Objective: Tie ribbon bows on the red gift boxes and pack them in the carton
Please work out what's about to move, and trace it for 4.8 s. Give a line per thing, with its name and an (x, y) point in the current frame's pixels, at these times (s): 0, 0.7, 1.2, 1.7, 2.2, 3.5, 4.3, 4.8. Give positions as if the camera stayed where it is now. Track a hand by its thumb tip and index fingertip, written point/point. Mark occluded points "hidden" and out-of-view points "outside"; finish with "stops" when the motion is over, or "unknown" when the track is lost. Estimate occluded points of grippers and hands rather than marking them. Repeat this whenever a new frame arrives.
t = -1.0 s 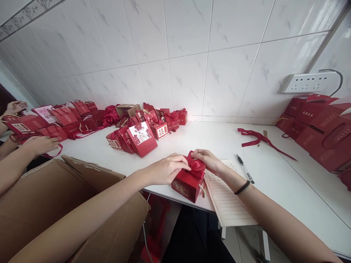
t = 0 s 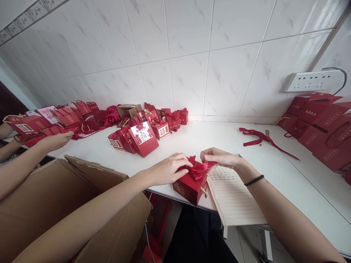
small red gift box with ribbon bow: (190, 183) (190, 183) (190, 182) (188, 184) (190, 190) (182, 172) (183, 162) (185, 155)
left hand: (187, 171)/(194, 169) (188, 172)/(191, 173) (186, 168)/(186, 157) (185, 166)/(174, 170) (184, 170)/(175, 172) (177, 155)/(178, 150) (181, 158)/(175, 145) (177, 145)/(172, 149)
right hand: (202, 158)/(205, 165) (204, 159)/(205, 158) (201, 165)/(202, 159) (198, 184)/(200, 182) (208, 192)/(207, 187) (188, 165)/(189, 148) (191, 175)/(188, 143) (191, 164)/(193, 141)

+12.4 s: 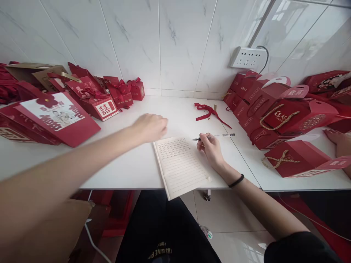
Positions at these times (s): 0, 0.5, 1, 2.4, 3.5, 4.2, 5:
left hand: (161, 127)/(158, 129) (181, 143)/(179, 139) (182, 143)/(179, 139) (182, 143)/(179, 139) (182, 143)/(179, 140) (182, 143)/(179, 140) (169, 133)/(175, 134)
right hand: (200, 132)/(203, 142) (188, 140)/(194, 144) (189, 141)/(199, 147) (191, 143)/(199, 148) (192, 143)/(200, 148) (192, 143)/(200, 147) (190, 135)/(194, 138)

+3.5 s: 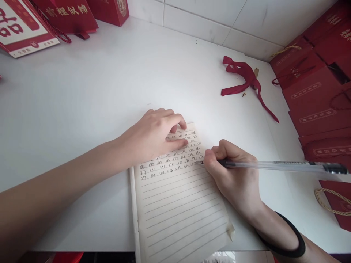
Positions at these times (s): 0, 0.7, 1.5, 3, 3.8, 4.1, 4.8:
clear pen with black cap: (270, 165) (262, 165) (261, 153) hidden outside (307, 233) (269, 166)
red gift bag with white wedding couple picture: outside outside outside hidden (285, 98) stops
left hand: (187, 143)/(182, 132) (187, 144)/(182, 133) (161, 128)/(177, 125) unknown
right hand: (209, 152)/(226, 170) (209, 152)/(226, 167) (214, 140)/(214, 139) unknown

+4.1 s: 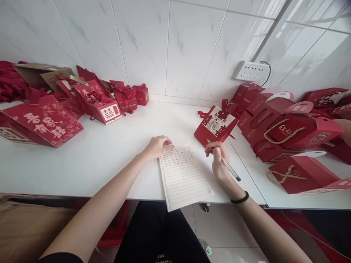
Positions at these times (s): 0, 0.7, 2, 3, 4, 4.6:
clear pen with black cap: (228, 166) (216, 150) (218, 154) stops
right hand: (213, 146)/(206, 150) (194, 150)/(199, 155) (195, 151)/(202, 157) (193, 151)/(199, 158) (194, 151)/(202, 158) (193, 150)/(199, 156)

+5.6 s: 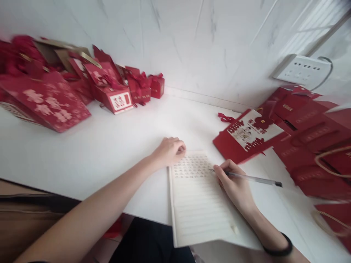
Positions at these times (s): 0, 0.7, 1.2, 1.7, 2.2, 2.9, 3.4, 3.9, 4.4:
clear pen with black cap: (247, 177) hidden hidden (241, 177) (251, 173) (247, 173) (243, 170) stops

